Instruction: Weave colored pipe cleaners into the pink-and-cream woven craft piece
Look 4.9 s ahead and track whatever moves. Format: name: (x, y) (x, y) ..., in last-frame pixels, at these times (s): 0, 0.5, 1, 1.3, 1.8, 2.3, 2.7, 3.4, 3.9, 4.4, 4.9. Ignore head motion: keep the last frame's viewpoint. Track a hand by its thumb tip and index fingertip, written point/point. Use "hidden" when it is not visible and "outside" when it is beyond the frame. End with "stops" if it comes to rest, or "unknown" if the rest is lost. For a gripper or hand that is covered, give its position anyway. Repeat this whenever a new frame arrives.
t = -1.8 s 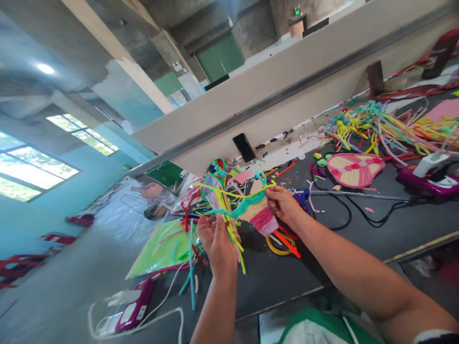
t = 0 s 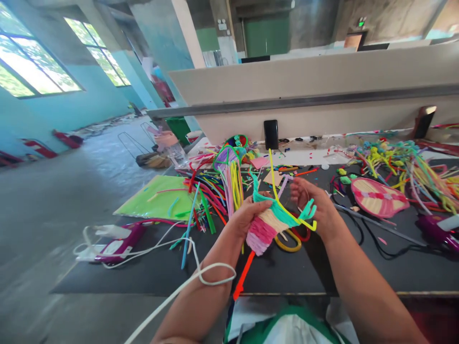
striped woven craft piece: (268, 226) (276, 236) (279, 243) (278, 243) (277, 240) (276, 239) (276, 239) (279, 241) stops
yellow pipe cleaner: (278, 200) (291, 216) (294, 226) (292, 224) (292, 223) (290, 223) (291, 224) (295, 227) stops
left hand: (272, 204)/(271, 198) (281, 217)/(284, 211) (284, 223)/(288, 221) (286, 223)/(290, 219) (284, 218)/(286, 218) (277, 209)/(278, 206) (274, 203)/(274, 206) (277, 208)/(278, 209) (279, 207)/(279, 208) stops
right hand: (303, 186)/(297, 182) (289, 209)/(285, 208) (294, 217)/(291, 218) (288, 219)/(288, 214) (286, 218)/(287, 214) (285, 218)/(286, 215) (285, 219)/(285, 216) (282, 215)/(282, 213) (280, 210)/(275, 194) (278, 210)/(280, 204) (283, 207)/(283, 210)

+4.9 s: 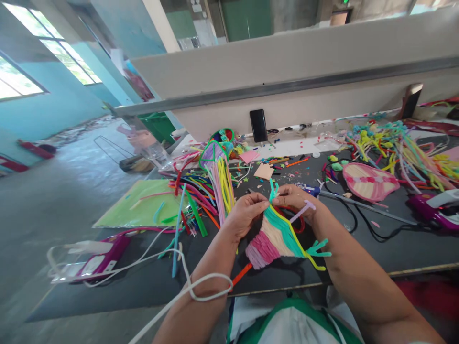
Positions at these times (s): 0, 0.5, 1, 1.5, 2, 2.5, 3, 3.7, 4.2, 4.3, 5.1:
striped woven craft piece: (273, 239) (271, 245) (271, 244) (271, 245) (272, 237) (274, 233) (274, 236) (280, 247) (279, 241) (276, 237) (270, 227)
yellow pipe cleaner: (289, 224) (287, 228) (288, 227) (287, 228) (287, 221) (288, 216) (289, 219) (298, 232) (294, 227) (290, 222) (283, 213)
left hand: (271, 204)/(266, 205) (267, 204)/(264, 205) (266, 203)/(264, 204) (266, 204)/(264, 205) (267, 200)/(262, 202) (268, 200)/(267, 198) (268, 195)/(266, 200) (277, 208)/(278, 207) (276, 208)/(274, 210) (274, 205)/(271, 208) (264, 198)/(262, 199)
right hand: (272, 202)/(273, 205) (283, 191)/(278, 195) (274, 207)/(273, 205) (272, 206)/(271, 206) (267, 201)/(271, 199) (270, 197)/(267, 195) (268, 202)/(269, 198) (276, 202)/(267, 197) (272, 202)/(272, 200) (273, 201)/(274, 200) (299, 171)/(292, 169)

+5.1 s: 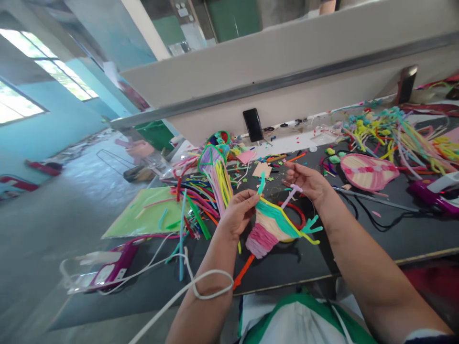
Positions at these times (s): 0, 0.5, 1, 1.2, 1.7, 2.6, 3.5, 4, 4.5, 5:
striped woven craft piece: (269, 226) (259, 200) (268, 202) (267, 201) (264, 196) (268, 200) stops
yellow pipe cleaner: (281, 210) (255, 180) (262, 179) (262, 178) (259, 176) (263, 178) (264, 178) (264, 179) (262, 182) (262, 183)
left hand: (261, 197)/(259, 198) (234, 185)/(234, 185) (243, 190)/(245, 184) (242, 188)/(245, 184) (239, 186)/(239, 183) (244, 186)/(247, 184) (261, 195)/(257, 184) (243, 184)/(257, 184) (241, 185)/(251, 186) (231, 185)/(248, 186)
right hand: (295, 168)/(288, 166) (272, 189)/(263, 175) (274, 179)/(266, 175) (274, 179)/(270, 174) (283, 168)/(271, 171) (283, 169)/(276, 177) (281, 171)/(274, 175) (287, 168)/(274, 170) (286, 169)/(272, 172) (285, 172)/(269, 173)

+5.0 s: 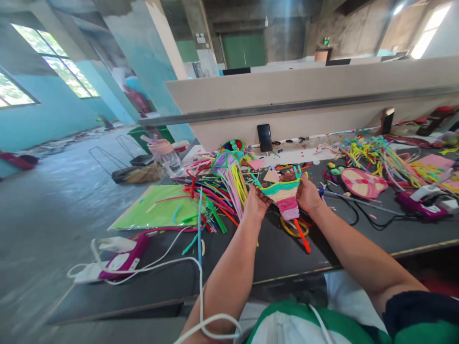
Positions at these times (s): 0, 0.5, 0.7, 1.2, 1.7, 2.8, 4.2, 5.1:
striped woven craft piece: (285, 199) (285, 197) (285, 198) (282, 195) (273, 187) (284, 182) stops
yellow pipe cleaner: (280, 183) (281, 182) (281, 182) (278, 179) (268, 175) (280, 167) stops
left hand: (251, 184)/(265, 186) (254, 184)/(267, 186) (257, 185)/(268, 186) (261, 184)/(263, 185) (250, 181)/(253, 183) (279, 191)/(278, 192) (275, 186)/(275, 191) (278, 189)/(277, 194)
right hand: (301, 174)/(286, 175) (304, 173)/(289, 173) (302, 173)/(289, 173) (301, 171)/(288, 174) (282, 191)/(277, 189) (289, 188)/(285, 186) stops

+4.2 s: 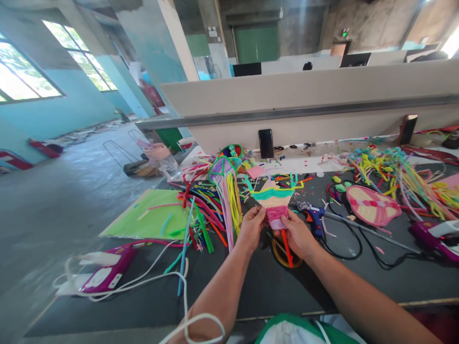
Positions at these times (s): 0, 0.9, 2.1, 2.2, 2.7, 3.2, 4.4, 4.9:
striped woven craft piece: (275, 205) (277, 204) (267, 215) (269, 218) (279, 222) (281, 223) (274, 234) (276, 236)
yellow pipe cleaner: (273, 188) (275, 188) (264, 197) (266, 199) (277, 202) (278, 202) (271, 211) (275, 213)
left hand: (267, 208)/(267, 213) (271, 211)/(270, 215) (245, 202)/(246, 205) (247, 203)/(249, 206) (258, 206)/(258, 210) (258, 206)/(261, 207) (272, 216)/(273, 206) (275, 218)/(276, 208)
right hand: (281, 216)/(277, 211) (282, 216)/(278, 211) (273, 226)/(270, 218) (277, 221)/(273, 216) (299, 203)/(296, 203) (302, 202)/(302, 204) (300, 205)/(298, 197) (302, 203)/(301, 195)

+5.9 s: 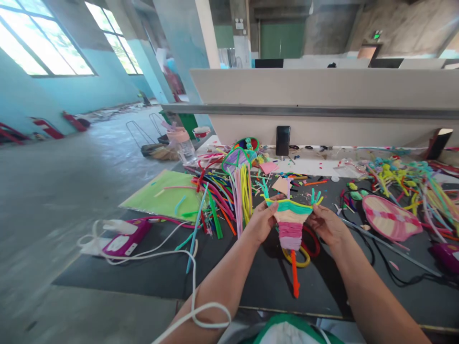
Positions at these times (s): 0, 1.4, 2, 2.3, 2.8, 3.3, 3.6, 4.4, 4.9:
striped woven craft piece: (290, 223) (300, 226) (303, 225) (307, 228) (304, 223) (301, 225) (302, 226) (296, 226) (297, 223)
yellow pipe cleaner: (289, 200) (295, 203) (301, 204) (305, 207) (304, 204) (299, 204) (300, 204) (293, 206) (294, 202)
left hand: (278, 203)/(282, 197) (274, 202)/(277, 204) (283, 207)/(289, 204) (286, 212)/(290, 209) (272, 202)/(275, 204) (276, 206)/(273, 205) (277, 206)/(275, 207) (275, 204)/(274, 208) (275, 201)/(278, 204)
right hand: (311, 206)/(315, 210) (322, 202)/(315, 202) (324, 202)/(317, 200) (326, 204)/(320, 201) (327, 203)/(324, 201) (324, 205)/(318, 201) (324, 203)/(319, 201) (316, 203)/(312, 199) (317, 202)/(315, 198)

